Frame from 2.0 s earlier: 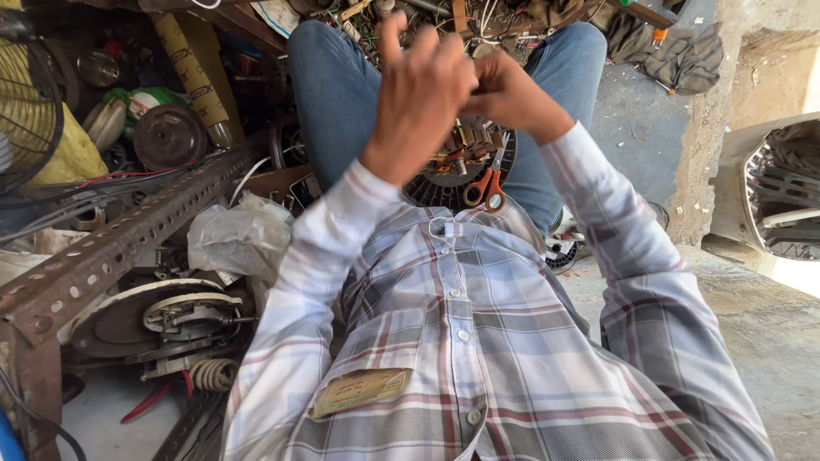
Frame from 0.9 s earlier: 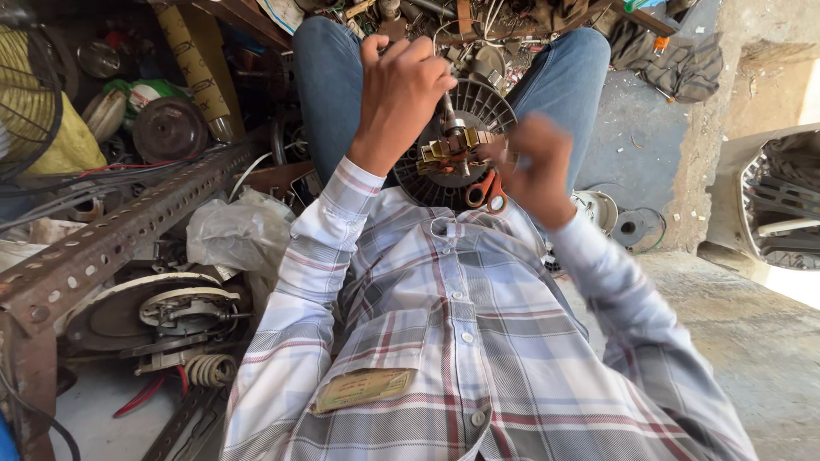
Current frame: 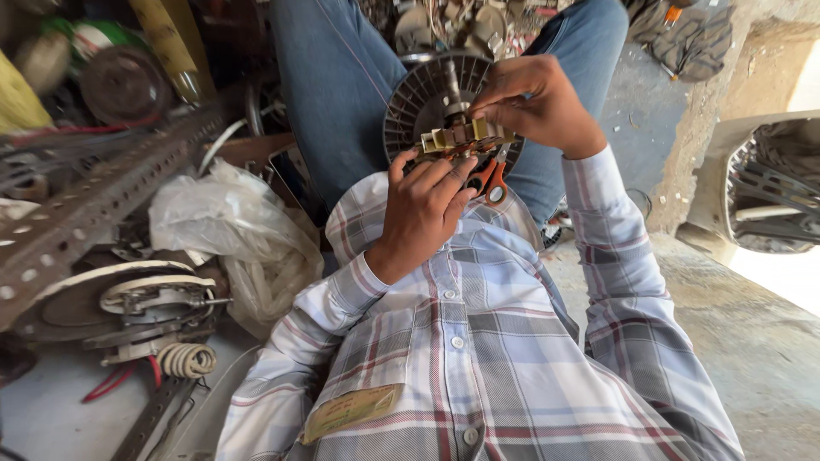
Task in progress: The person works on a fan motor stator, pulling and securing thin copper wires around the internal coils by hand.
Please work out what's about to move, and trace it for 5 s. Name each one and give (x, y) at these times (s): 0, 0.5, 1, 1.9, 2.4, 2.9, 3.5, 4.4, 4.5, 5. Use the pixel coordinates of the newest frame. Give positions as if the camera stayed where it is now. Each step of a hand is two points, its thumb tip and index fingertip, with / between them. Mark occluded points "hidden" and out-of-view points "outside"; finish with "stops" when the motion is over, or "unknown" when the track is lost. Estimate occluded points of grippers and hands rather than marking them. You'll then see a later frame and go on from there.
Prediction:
fan motor stator with steel shaft: (464, 137) (455, 118) (468, 112) (471, 122) (470, 139) (494, 160) (483, 150) (475, 147) stops
thin copper wire: (471, 150) (465, 159) (463, 147) (445, 103) (457, 78) (487, 112) (453, 153) (485, 88) (481, 105) (387, 160)
left hand: (475, 188)/(475, 156) (464, 177)/(462, 159) (458, 169)/(461, 155) (445, 94)/(437, 95) (462, 84)/(445, 80) (493, 128)/(475, 125) (450, 148)/(431, 150) (495, 69)/(479, 60) (505, 74)/(483, 74) (457, 218)/(454, 202)
right hand: (477, 116)/(477, 110) (501, 88)/(507, 83) (508, 115)/(523, 87) (460, 172)/(465, 142) (505, 126)/(490, 115) (482, 109)/(481, 105) (468, 194)/(473, 169) (486, 106)/(489, 99) (473, 112)/(472, 103) (495, 154)/(494, 142)

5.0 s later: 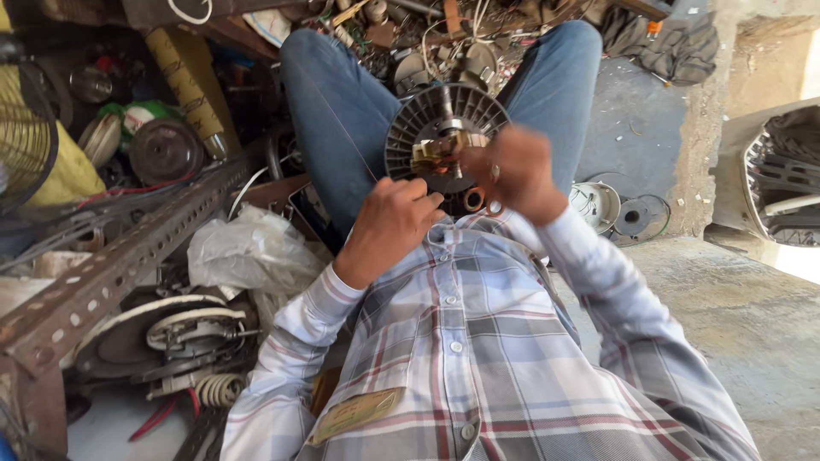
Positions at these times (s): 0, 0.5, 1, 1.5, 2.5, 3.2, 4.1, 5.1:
fan motor stator with steel shaft: (450, 152) (450, 152) (462, 152) (453, 158) (452, 153) (467, 159) stops
thin copper wire: (372, 174) (437, 98) (455, 154) (425, 144) (432, 176) (455, 129) (449, 98) (439, 97)
left hand: (444, 218)/(438, 204) (439, 84)/(427, 87) (465, 191)/(457, 188) (427, 132)/(412, 137) (427, 178)/(413, 184) (464, 142)/(453, 147) (460, 67)/(443, 73) (441, 77)/(426, 79)
right hand: (468, 155)/(462, 143) (471, 168)/(485, 164) (461, 130)/(457, 123) (452, 211)/(447, 176) (455, 193)/(448, 169) (451, 118)/(444, 113) (452, 110)/(453, 95) (476, 119)/(502, 128)

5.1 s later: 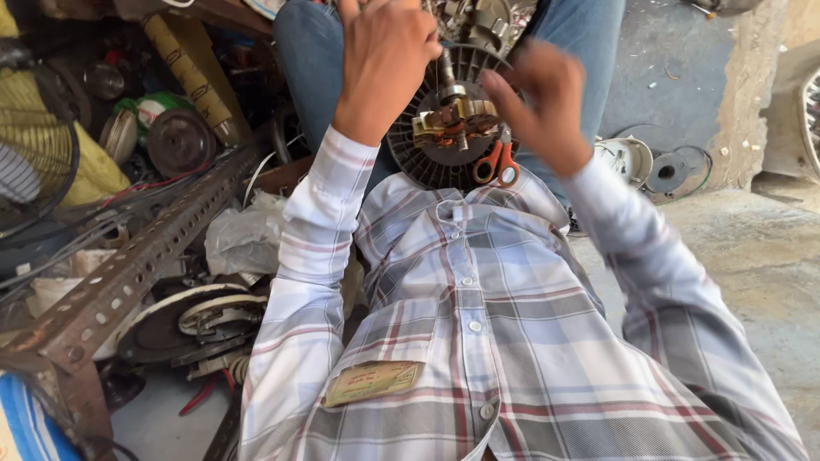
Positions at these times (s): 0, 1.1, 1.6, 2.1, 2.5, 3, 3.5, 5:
fan motor stator with steel shaft: (457, 122) (463, 121) (476, 114) (476, 114) (448, 105) (434, 106) (428, 115) (452, 126)
thin copper wire: (441, 61) (423, 92) (477, 69) (432, 70) (463, 142) (345, 98) (343, 109) (450, 169)
left hand: (442, 38)/(426, 42) (423, 66)/(412, 72) (477, 64)/(463, 56) outside/(423, 1) (458, 166)/(462, 154) (466, 188)/(465, 173) (459, 183)/(455, 180) (452, 184)/(453, 180)
right hand: (483, 82)/(512, 91) (464, 171)/(461, 154) (463, 80)/(456, 70) (436, 79)/(434, 76) (468, 86)/(467, 79) (485, 91)/(467, 99) (480, 95)/(467, 102) (467, 95)/(469, 97)

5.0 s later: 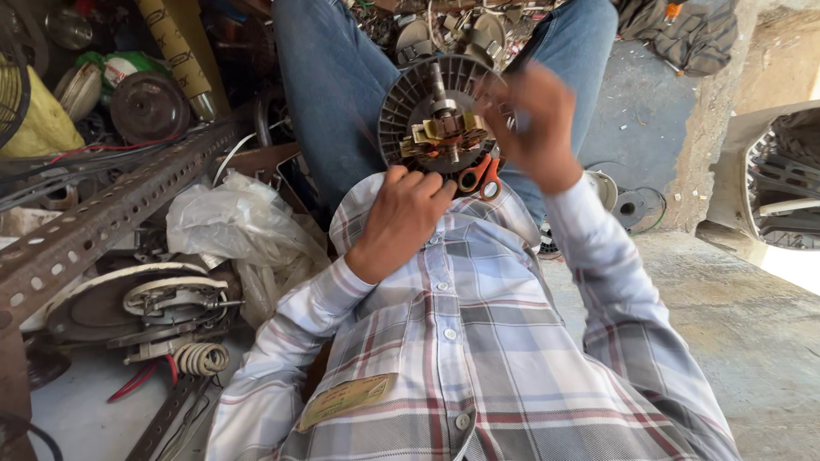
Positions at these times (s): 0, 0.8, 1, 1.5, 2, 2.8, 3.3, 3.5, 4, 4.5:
fan motor stator with steel shaft: (447, 136) (447, 136) (462, 131) (455, 136) (465, 136) (450, 137) (468, 138) (464, 129) (453, 135) (468, 141)
thin copper wire: (448, 179) (473, 78) (462, 128) (443, 106) (478, 77) (440, 104) (478, 76) (468, 130) (435, 128) (484, 89)
left hand: (448, 194)/(450, 190) (472, 66)/(456, 76) (468, 166)/(459, 166) (437, 96)/(426, 104) (471, 60)/(462, 69) (439, 103)/(426, 101) (478, 57)/(465, 63) (464, 162)/(458, 169) (433, 125)/(418, 129) (481, 72)/(464, 75)
right hand: (475, 108)/(477, 111) (456, 93)/(454, 88) (477, 103)/(464, 98) (461, 180)/(456, 152) (455, 94)/(456, 90) (450, 189)/(446, 156) (459, 99)/(453, 86) (470, 103)/(465, 95) (454, 192)/(453, 156) (465, 91)/(467, 83)

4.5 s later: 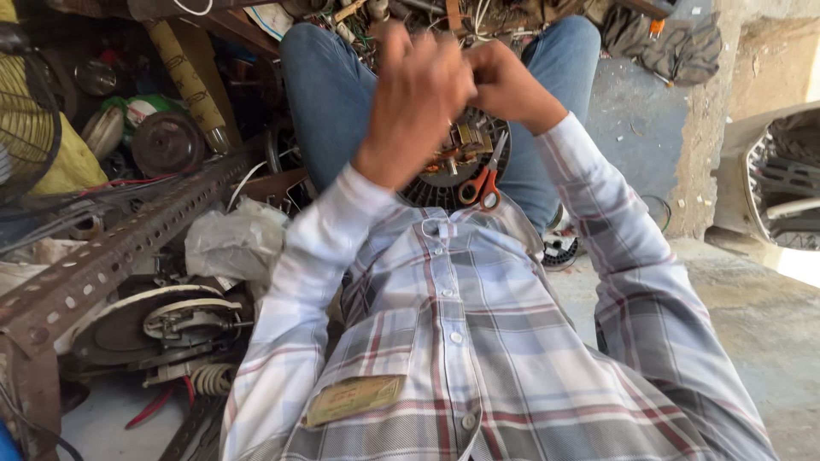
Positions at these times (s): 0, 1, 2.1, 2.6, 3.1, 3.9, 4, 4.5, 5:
fan motor stator with steel shaft: (461, 143) (443, 143) (441, 136) (441, 132) (448, 131) (447, 141) (443, 141) (468, 148) (443, 134)
thin copper wire: (471, 92) (429, 105) (360, 141) (417, 101) (425, 106) (437, 115) (420, 103) (469, 96) (441, 159)
left hand: (466, 75)/(451, 79) (428, 104)/(410, 101) (442, 192)/(442, 191) (422, 93)/(401, 96) (435, 59)/(431, 69) (431, 111)/(419, 113) (422, 100)/(411, 100) (462, 102)/(453, 111) (439, 175)/(426, 178)
right hand: (454, 96)/(456, 89) (450, 185)/(447, 171) (466, 104)/(465, 97) (449, 178)/(446, 149) (443, 93)/(445, 85) (456, 181)/(450, 156) (457, 181)/(450, 158) (457, 105)/(457, 103) (462, 170)/(455, 151)

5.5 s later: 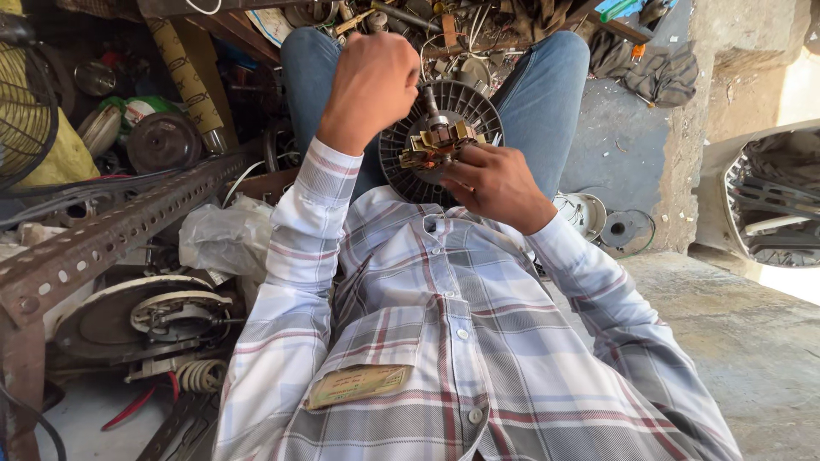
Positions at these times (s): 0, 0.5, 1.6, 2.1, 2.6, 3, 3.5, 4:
fan motor stator with steel shaft: (441, 142) (454, 151) (454, 151) (435, 151) (434, 144) (427, 147) (411, 146) (407, 143)
thin copper wire: (418, 90) (460, 108) (426, 94) (422, 96) (426, 97) (399, 95) (399, 103) (389, 99)
left hand: (413, 77)/(403, 81) (452, 104)/(440, 122) (428, 87)/(414, 80) (424, 100)/(407, 96) (429, 98)/(411, 96) (405, 95)/(386, 98) (407, 99)/(390, 105) (398, 92)/(383, 98)
right hand: (447, 184)/(447, 174) (445, 115)/(440, 111) (475, 125)/(493, 136) (437, 135)/(448, 93) (431, 153)/(444, 119) (439, 152)/(446, 138) (437, 151)/(435, 140) (445, 162)/(442, 154)

